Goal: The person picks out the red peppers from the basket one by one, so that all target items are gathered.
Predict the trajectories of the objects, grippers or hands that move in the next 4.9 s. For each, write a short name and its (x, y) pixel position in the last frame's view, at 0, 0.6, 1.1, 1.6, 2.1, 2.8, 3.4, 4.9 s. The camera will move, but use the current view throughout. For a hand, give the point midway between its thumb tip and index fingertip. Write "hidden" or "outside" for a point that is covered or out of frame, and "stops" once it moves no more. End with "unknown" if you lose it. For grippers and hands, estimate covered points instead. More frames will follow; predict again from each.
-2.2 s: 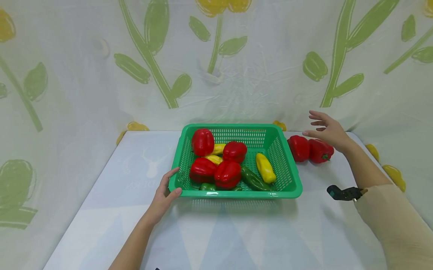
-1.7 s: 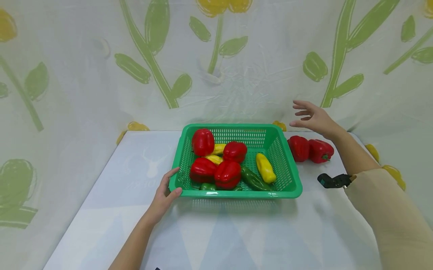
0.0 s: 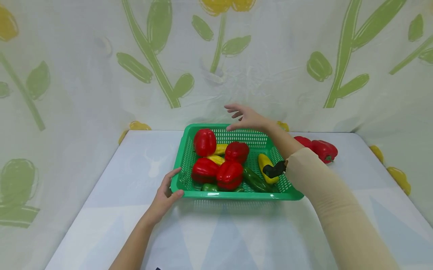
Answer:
red bell pepper: (205, 143) (205, 143) (205, 143) (205, 144) (212, 136) (235, 125) (255, 117) (317, 118)
right hand: (224, 118) (208, 135) (204, 139) (202, 141) (209, 134) (233, 123) (255, 114) (319, 115)

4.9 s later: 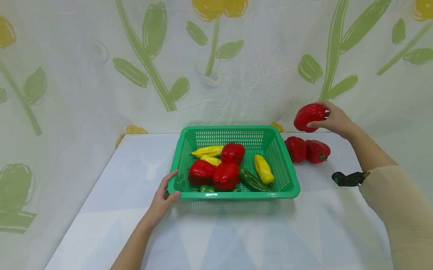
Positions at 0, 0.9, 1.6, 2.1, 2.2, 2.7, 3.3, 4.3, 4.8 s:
red bell pepper: (309, 118) (341, 131) (340, 145) (337, 144) (338, 144) (338, 147) stops
right hand: (311, 116) (345, 131) (346, 145) (343, 143) (345, 143) (344, 150) (347, 151) (335, 137) (323, 132)

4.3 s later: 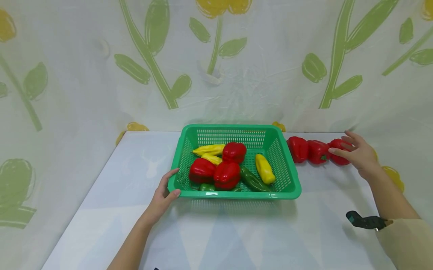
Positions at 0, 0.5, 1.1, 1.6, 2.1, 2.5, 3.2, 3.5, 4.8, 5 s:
large red bell pepper: (227, 175) (227, 175) (227, 175) (227, 175) (227, 175) (227, 175) (225, 174) (225, 174) (237, 168) (240, 165)
right hand: (338, 138) (326, 133) (292, 138) (265, 140) (241, 149) (225, 160) (219, 171) (221, 171) (233, 165) (235, 163)

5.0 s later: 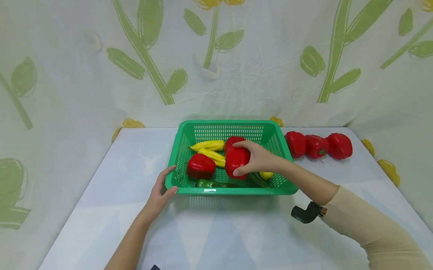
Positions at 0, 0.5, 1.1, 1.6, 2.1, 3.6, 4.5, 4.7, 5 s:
large red bell pepper: (237, 162) (242, 157) (256, 153) (275, 147) (291, 146) (341, 162) (348, 174) stops
right hand: (233, 160) (238, 156) (254, 152) (274, 147) (292, 146) (341, 162) (346, 174) (349, 174) (351, 174)

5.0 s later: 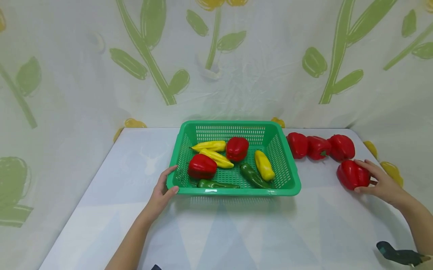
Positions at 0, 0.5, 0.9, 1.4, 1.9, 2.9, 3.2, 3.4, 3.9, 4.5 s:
right hand: (353, 176) (355, 173) (357, 173) (361, 167) (360, 155) (331, 133) (317, 123) (308, 117) (285, 113) (259, 114)

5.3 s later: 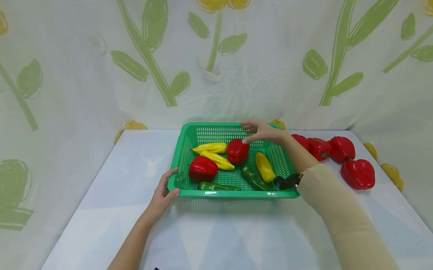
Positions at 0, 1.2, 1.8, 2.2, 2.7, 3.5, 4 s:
red bell pepper: (237, 151) (237, 151) (238, 148) (240, 145) (243, 140) (251, 134) (256, 132)
right hand: (241, 133) (232, 148) (234, 145) (236, 142) (239, 137) (248, 131) (253, 130)

